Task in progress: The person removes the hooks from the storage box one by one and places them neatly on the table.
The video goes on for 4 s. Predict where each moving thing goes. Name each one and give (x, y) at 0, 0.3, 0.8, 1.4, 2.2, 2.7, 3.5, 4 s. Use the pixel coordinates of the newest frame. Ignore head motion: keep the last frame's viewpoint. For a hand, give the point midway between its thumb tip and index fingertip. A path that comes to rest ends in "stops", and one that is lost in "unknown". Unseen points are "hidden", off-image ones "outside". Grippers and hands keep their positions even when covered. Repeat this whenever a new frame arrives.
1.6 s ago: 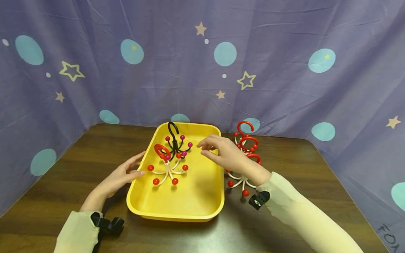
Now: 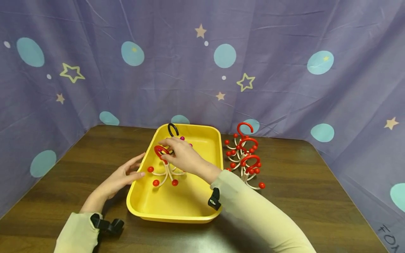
white multi-prong hanger with red hook and red balls: (167, 167) (167, 167) (167, 167) (168, 168) (180, 155) (193, 145) (214, 130) (229, 123)
right hand: (155, 150) (155, 150) (155, 150) (157, 148) (169, 135) (183, 123) (208, 105) (227, 97)

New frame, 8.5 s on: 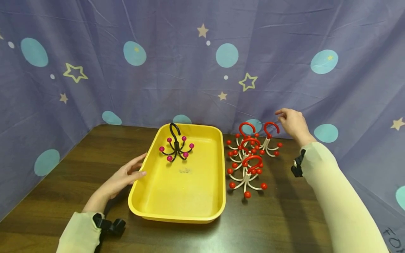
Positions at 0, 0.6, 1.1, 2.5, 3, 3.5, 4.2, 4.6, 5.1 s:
right hand: (273, 115) (263, 106) (246, 104) (197, 113) (183, 121) (172, 125) (169, 124) (171, 124) (173, 126)

